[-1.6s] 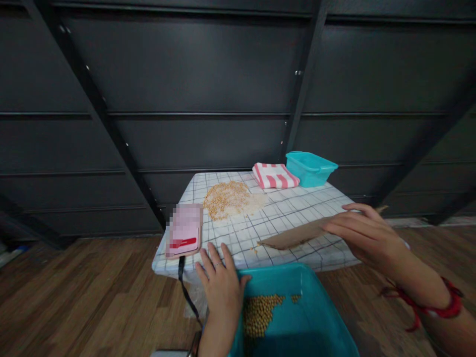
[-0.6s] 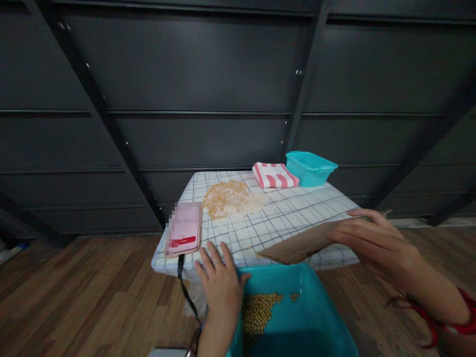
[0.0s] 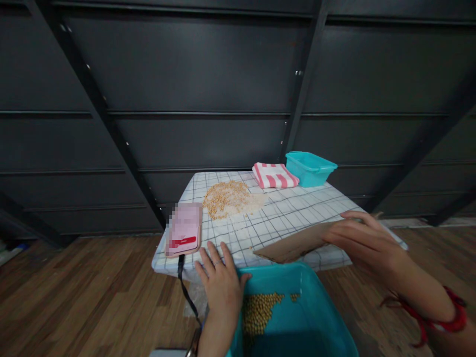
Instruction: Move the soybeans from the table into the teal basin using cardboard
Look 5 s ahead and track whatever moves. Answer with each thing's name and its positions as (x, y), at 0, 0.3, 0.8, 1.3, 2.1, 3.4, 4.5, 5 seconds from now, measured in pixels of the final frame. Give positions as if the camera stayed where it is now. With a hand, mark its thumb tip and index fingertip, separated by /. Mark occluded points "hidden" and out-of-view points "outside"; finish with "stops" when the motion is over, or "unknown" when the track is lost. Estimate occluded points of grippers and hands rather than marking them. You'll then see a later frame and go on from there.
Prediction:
brown cardboard sheet: (306, 241) (306, 230) (305, 241) (315, 250) (292, 231) (293, 210) (296, 220) (309, 251)
teal basin with soybeans: (292, 317) (291, 318) (292, 318) (291, 317) (289, 314) (288, 308) (288, 309) (290, 313)
right hand: (338, 237)/(319, 238) (336, 230)/(317, 233) (335, 244)/(317, 244) (357, 252)/(332, 249) (321, 229)/(306, 233) (314, 208)/(293, 210) (319, 217)/(301, 221) (336, 249)/(321, 253)

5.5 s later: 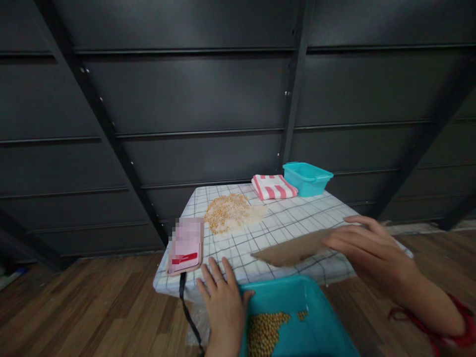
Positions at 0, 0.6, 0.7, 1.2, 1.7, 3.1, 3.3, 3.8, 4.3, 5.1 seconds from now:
brown cardboard sheet: (290, 230) (282, 207) (282, 206) (280, 211) (281, 213) (264, 242) (261, 235) (259, 229) (258, 232) (256, 197)
teal basin with soybeans: (295, 330) (294, 316) (294, 313) (293, 316) (296, 322) (284, 326) (283, 326) (286, 328) (288, 329) (286, 312)

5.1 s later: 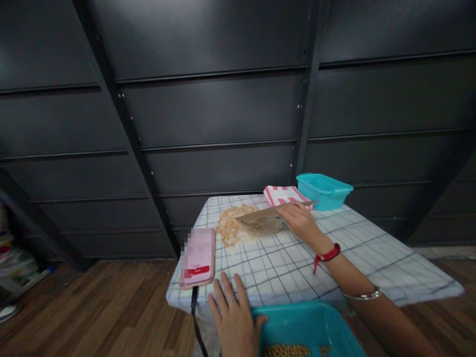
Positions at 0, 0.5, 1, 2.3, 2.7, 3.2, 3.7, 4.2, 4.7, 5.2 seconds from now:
brown cardboard sheet: (272, 212) (266, 220) (259, 205) (247, 213) (250, 213) (236, 221) (236, 220) (242, 219) (248, 222) (240, 228)
teal basin with soybeans: (307, 346) (311, 347) (305, 345) (300, 342) (300, 346) (300, 349) (300, 351) (299, 353) (300, 354) (303, 354)
right hand: (285, 213)/(273, 213) (284, 222)/(271, 223) (269, 203)/(261, 205) (256, 209)/(248, 212) (262, 204)/(254, 209) (250, 209)/(239, 215) (252, 209)/(240, 215) (256, 208)/(246, 213) (264, 208)/(254, 214) (258, 212)/(247, 220)

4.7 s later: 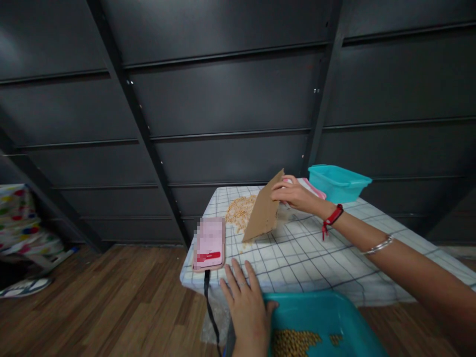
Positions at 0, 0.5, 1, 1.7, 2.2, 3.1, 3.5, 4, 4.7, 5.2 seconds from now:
brown cardboard sheet: (263, 209) (256, 215) (261, 218) (263, 224) (269, 223) (366, 221) (363, 216) (360, 236) (383, 251) (393, 261)
teal basin with soybeans: (318, 340) (320, 341) (321, 342) (320, 345) (321, 345) (349, 356) outside outside stops
left hand: (271, 297)/(245, 263) (270, 297)/(246, 262) (268, 296)/(246, 263) (272, 299)/(251, 265) (272, 298)/(253, 263) (273, 290)/(265, 257) (276, 292)/(263, 259) (277, 293)/(262, 261) (278, 294)/(256, 265) (277, 295)/(254, 264)
right hand: (281, 195)/(270, 202) (274, 199)/(262, 207) (280, 199)/(267, 207) (281, 203)/(269, 212) (288, 202)/(275, 211) (404, 223)/(379, 220) (388, 218)/(364, 217) (393, 238)/(362, 230) (429, 258)/(389, 249) (441, 268)/(403, 262)

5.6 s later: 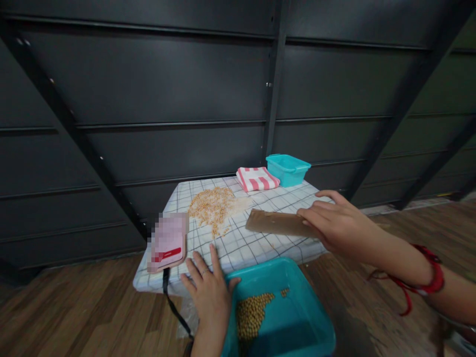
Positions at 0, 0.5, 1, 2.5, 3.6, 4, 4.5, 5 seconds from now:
brown cardboard sheet: (292, 224) (319, 235) (281, 227) (252, 225) (266, 232) (259, 206) (247, 212) (245, 215)
teal basin with soybeans: (280, 311) (279, 311) (280, 311) (274, 313) (272, 318) (274, 315) (270, 313) (257, 313)
left hand: (229, 272)/(211, 246) (229, 272)/(207, 250) (229, 273)/(204, 251) (224, 277)/(202, 253) (215, 280)/(203, 254) (207, 279)/(205, 256) (207, 285)/(202, 255) (242, 310)/(250, 270)
right hand: (318, 221)/(301, 223) (343, 233)/(323, 234) (309, 219)/(289, 223) (271, 205)/(259, 214) (290, 208)/(276, 218) (276, 199)/(261, 200) (268, 203)/(254, 207) (262, 203)/(251, 207)

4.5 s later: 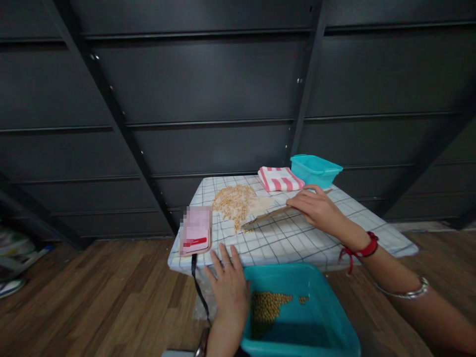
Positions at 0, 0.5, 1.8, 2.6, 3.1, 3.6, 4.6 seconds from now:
brown cardboard sheet: (277, 211) (274, 214) (294, 221) stops
teal basin with soybeans: (297, 312) (281, 309) (300, 316) (290, 309) (289, 310) (286, 312) (289, 316)
left hand: (234, 274)/(230, 247) (265, 304)/(275, 268) (262, 323)/(285, 295) (226, 315)/(259, 283) (247, 272)/(249, 243) (235, 267)/(241, 241) (246, 266)/(242, 241)
right hand: (300, 204)/(286, 207) (294, 204)/(282, 206) (321, 276)/(314, 272) (321, 286)/(299, 265) (327, 286)/(304, 267) (323, 289)/(300, 270) (289, 264)/(271, 244)

